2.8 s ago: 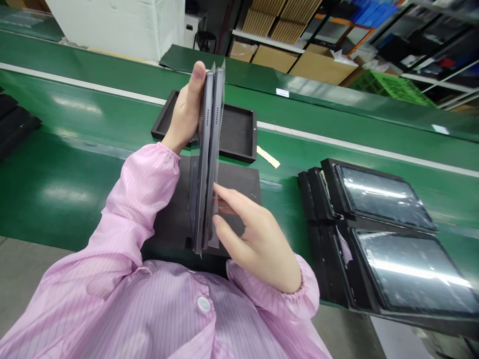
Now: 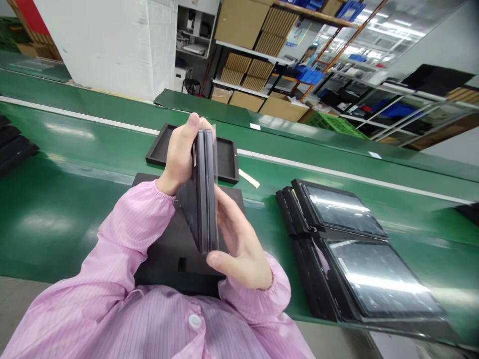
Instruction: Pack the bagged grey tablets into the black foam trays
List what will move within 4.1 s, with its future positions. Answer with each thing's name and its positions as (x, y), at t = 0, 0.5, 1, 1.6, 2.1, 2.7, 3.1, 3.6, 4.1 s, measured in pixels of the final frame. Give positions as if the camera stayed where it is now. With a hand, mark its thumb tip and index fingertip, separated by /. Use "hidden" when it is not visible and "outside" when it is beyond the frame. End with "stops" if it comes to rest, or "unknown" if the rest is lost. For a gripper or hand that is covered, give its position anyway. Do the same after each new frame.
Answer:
grey tablet: (212, 191) (216, 206) (222, 206) (234, 209) (217, 197) (218, 180) (225, 182) (230, 183) (226, 179)
grey tablet: (199, 191) (204, 206) (207, 206) (219, 207) (206, 198) (208, 182) (214, 183) (219, 183) (215, 182)
left hand: (183, 108)/(211, 150) (196, 117)/(220, 162) (201, 117)/(220, 159) (204, 139)/(230, 158) (186, 126)/(201, 145) (204, 110)/(216, 134) (212, 117)/(221, 136) (217, 118)/(227, 134) (215, 118)/(220, 134)
right hand: (204, 259)/(209, 184) (195, 242)/(210, 186) (222, 223)/(215, 186) (227, 222)/(224, 190) unknown

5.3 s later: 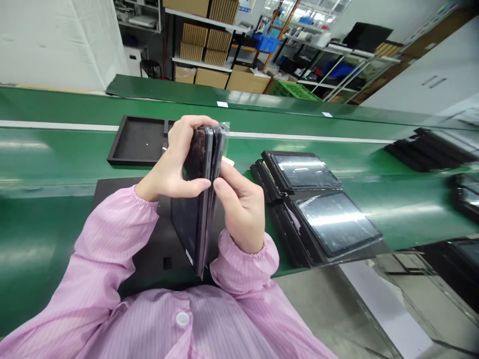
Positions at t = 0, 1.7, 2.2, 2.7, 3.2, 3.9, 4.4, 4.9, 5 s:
grey tablet: (214, 197) (159, 186) (162, 195) (171, 193) (161, 194) (206, 194) (216, 198) (198, 207) (195, 208)
grey tablet: (198, 199) (124, 226) hidden hidden hidden (137, 207) (128, 208) (121, 208) (125, 205)
clear plastic back film: hidden (158, 187) (160, 196) (42, 287) (127, 214) (205, 195) hidden hidden hidden
clear plastic back film: hidden hidden hidden hidden hidden (137, 207) (128, 208) (121, 208) (125, 205)
left hand: (221, 171)/(213, 129) (111, 199)/(148, 187) (147, 238)/(145, 212) (150, 241)/(147, 216) (149, 236)/(145, 217) (130, 228)/(128, 219) unknown
right hand: (215, 178)/(202, 156) (184, 183)/(181, 190) (189, 194)/(190, 197) (91, 328)/(101, 327) (158, 231)/(160, 241) (225, 209)/(227, 210) (219, 225)/(223, 214) (181, 238)/(178, 230) (181, 227)/(178, 222)

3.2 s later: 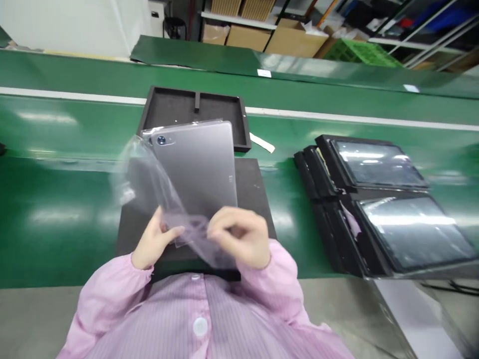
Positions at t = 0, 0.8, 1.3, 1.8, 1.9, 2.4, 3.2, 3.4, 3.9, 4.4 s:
grey tablet: (196, 179) (246, 182) (267, 190) (239, 198) (238, 198) (243, 201) stops
grey tablet: hidden (172, 193) (161, 192) (152, 190) (157, 188) (163, 183) (167, 184) (161, 185) (173, 200) (151, 211)
clear plastic back film: (171, 202) (249, 185) hidden hidden hidden hidden hidden hidden hidden hidden
clear plastic back film: hidden (170, 192) (161, 191) (152, 190) (158, 188) (163, 183) (41, 286) (133, 197) (174, 200) hidden
left hand: (185, 224)/(177, 203) (165, 214)/(161, 203) unknown
right hand: (207, 227)/(209, 238) (278, 206)/(275, 205) (274, 225)/(282, 212) (218, 229)/(214, 220) (219, 218)/(214, 211) (194, 192)/(197, 195) outside (172, 227)/(182, 235) (195, 213)/(187, 199) (144, 296)/(133, 260)

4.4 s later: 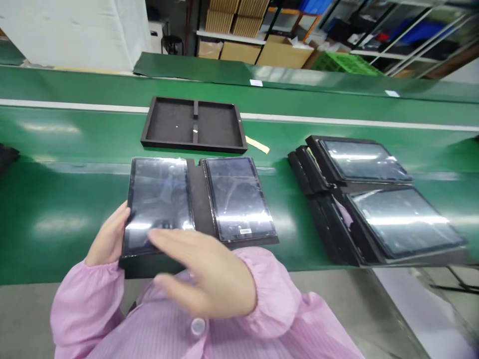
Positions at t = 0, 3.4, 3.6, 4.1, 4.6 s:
grey tablet: (159, 204) (186, 196) stops
right hand: (159, 270)/(148, 241) (360, 154)/(392, 138) (320, 132)/(333, 115) (318, 136)/(324, 130) (257, 142)/(259, 132)

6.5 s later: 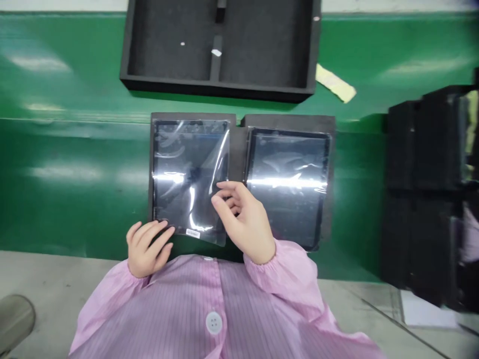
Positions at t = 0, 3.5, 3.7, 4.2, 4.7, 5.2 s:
clear plastic screen film: (287, 187) (283, 196) (271, 192) (190, 239) (271, 200) (283, 191)
left hand: (167, 238)/(174, 230) (265, 250)/(256, 238) (255, 245)/(263, 241) (244, 240)/(252, 230) (250, 238)/(255, 234) (209, 216)/(208, 195)
right hand: (212, 198)/(214, 187) (317, 199)/(310, 189) (305, 226)/(293, 206) (262, 298)/(236, 306) (348, 264)/(328, 246) (333, 231)/(339, 216)

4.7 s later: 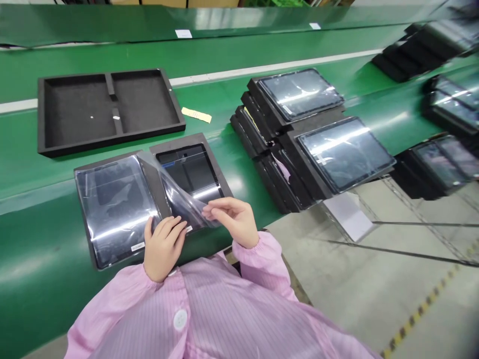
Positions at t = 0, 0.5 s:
clear plastic screen film: (176, 194) (192, 186)
left hand: (182, 228)/(186, 224) (144, 226)/(138, 210)
right hand: (210, 209)/(206, 205) (225, 198)/(227, 188)

